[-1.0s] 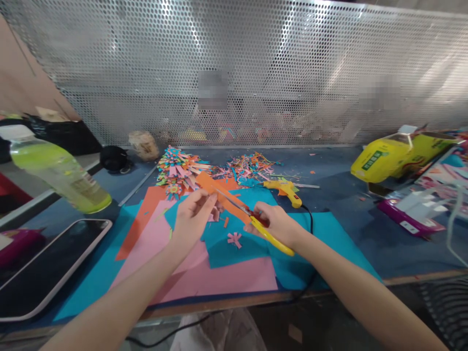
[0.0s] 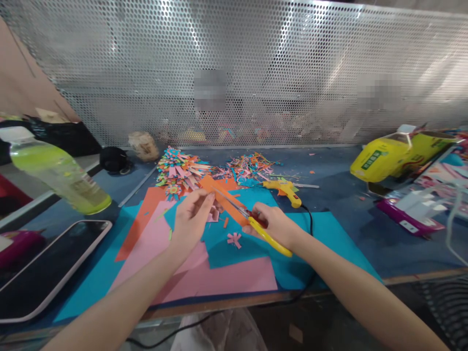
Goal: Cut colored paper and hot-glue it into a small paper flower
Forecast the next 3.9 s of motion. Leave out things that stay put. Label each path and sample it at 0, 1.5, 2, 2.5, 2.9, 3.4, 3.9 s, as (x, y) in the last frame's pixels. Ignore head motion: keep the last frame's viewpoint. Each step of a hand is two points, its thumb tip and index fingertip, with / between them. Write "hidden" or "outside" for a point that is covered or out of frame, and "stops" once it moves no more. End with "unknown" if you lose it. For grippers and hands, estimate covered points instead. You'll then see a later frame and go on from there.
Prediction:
yellow-handled scissors: (255, 223) (258, 216) (258, 214) stops
long orange paper strip: (225, 200) (230, 224) (230, 225) (225, 210) (217, 203) (216, 208) (211, 211)
wide orange paper strip: hidden (215, 232) (188, 243) (186, 245) hidden hidden hidden
left hand: (215, 195)/(216, 202) (217, 211)/(214, 214) (208, 215)/(213, 216) (213, 213)/(216, 210) (209, 206)/(213, 204) (212, 207)/(213, 200) (210, 209)/(213, 209)
right hand: (244, 229)/(257, 222) (247, 222)/(260, 217) (249, 217)/(261, 214) (248, 216)/(262, 213) stops

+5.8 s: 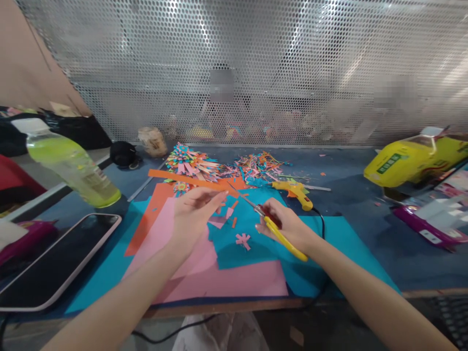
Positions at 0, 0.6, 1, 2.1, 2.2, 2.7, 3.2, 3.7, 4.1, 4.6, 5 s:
long orange paper strip: (192, 181) (196, 181) (209, 176) (218, 182) (219, 183) (216, 183) (215, 181) (213, 180) (216, 181) stops
left hand: (226, 195)/(224, 193) (228, 197)/(226, 195) (227, 196)/(223, 192) (228, 190)/(223, 192) (228, 191)/(226, 196) (230, 196)/(233, 201) (231, 196)/(232, 202) (227, 193)/(228, 197) (230, 197)/(232, 200) stops
right hand: (257, 228)/(265, 218) (256, 229)/(268, 220) (257, 230)/(269, 221) (257, 230)/(272, 222) stops

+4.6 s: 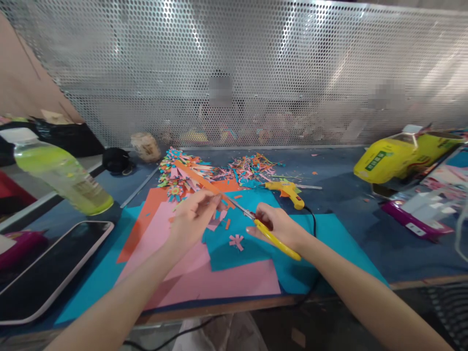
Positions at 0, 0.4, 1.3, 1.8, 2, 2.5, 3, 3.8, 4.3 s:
long orange paper strip: (206, 184) (209, 185) (207, 186) (209, 187) (210, 188) (209, 188) (212, 191) (215, 193) (216, 194)
left hand: (221, 199)/(222, 205) (221, 198)/(222, 205) (219, 197)/(222, 202) (220, 197)/(223, 204) (220, 197)/(222, 205) (216, 196)/(218, 202) (219, 199)/(223, 205) (212, 194)/(215, 201) (215, 197)/(219, 204)

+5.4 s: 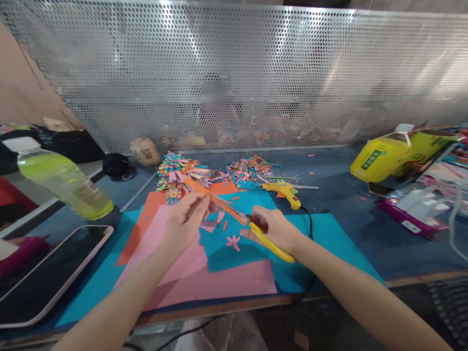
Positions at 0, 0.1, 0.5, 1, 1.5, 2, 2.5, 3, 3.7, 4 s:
long orange paper strip: (213, 198) (213, 198) (216, 200) (216, 199) (220, 203) (218, 202) (220, 206) stops
left hand: (209, 200)/(212, 207) (209, 200)/(213, 208) (213, 201)/(216, 210) (208, 198)/(213, 207) (213, 201)/(218, 212) (210, 199)/(213, 208) (212, 200)/(215, 210) (213, 201)/(217, 210) (218, 203)/(219, 214) (220, 205)/(220, 216)

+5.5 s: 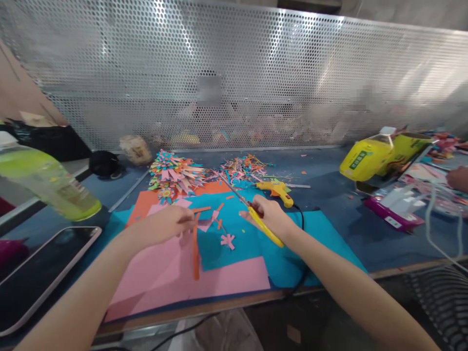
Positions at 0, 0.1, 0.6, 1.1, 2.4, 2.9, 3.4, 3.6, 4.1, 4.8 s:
yellow-handled scissors: (254, 214) (253, 212) (255, 210) (257, 207) (268, 194) (257, 206) stops
long orange paper strip: (197, 243) (196, 245) (196, 243) (196, 243) (196, 243) (196, 243) (190, 243) (190, 249) (180, 256) (185, 238)
thin orange paper strip: hidden (194, 212) (192, 200) stops
right hand: (243, 215)/(257, 214) (243, 214)/(258, 213) (246, 209)/(261, 209) (247, 206)/(262, 207) (257, 191)/(273, 197) (249, 205)/(262, 206) stops

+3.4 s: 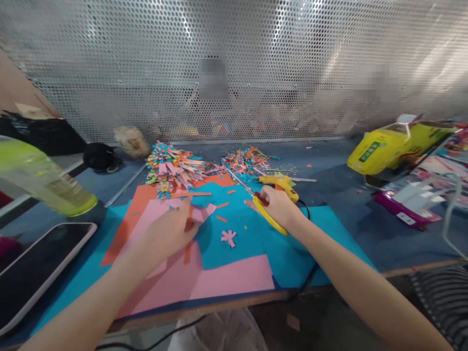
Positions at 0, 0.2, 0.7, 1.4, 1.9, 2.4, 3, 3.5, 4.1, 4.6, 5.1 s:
yellow-handled scissors: (258, 203) (257, 204) (258, 204) (259, 202) (259, 201) (260, 201) (257, 216) (257, 217) (255, 220) (256, 218) (259, 212)
long orange paper strip: (189, 241) (189, 246) (179, 253) (183, 236) (180, 241) (172, 251) (202, 221) (196, 210) (201, 211) (209, 206) (213, 196)
left hand: (197, 219)/(194, 200) (192, 220)/(194, 201) (179, 223)/(198, 204) (185, 210)/(195, 209) (195, 220)/(189, 217) (189, 222)/(188, 224) (206, 208)/(208, 211) (206, 201)/(211, 197) (209, 204)/(203, 193) (209, 211)/(207, 195) (204, 215)/(206, 215)
right hand: (250, 202)/(263, 202) (249, 203)/(262, 203) (249, 203)/(263, 203) (250, 202)/(264, 201) (251, 200)/(264, 200) (252, 201)/(265, 201) (246, 221)/(259, 208) (246, 225)/(256, 211) (244, 229)/(255, 214) (245, 226)/(257, 214) (250, 217)/(262, 209)

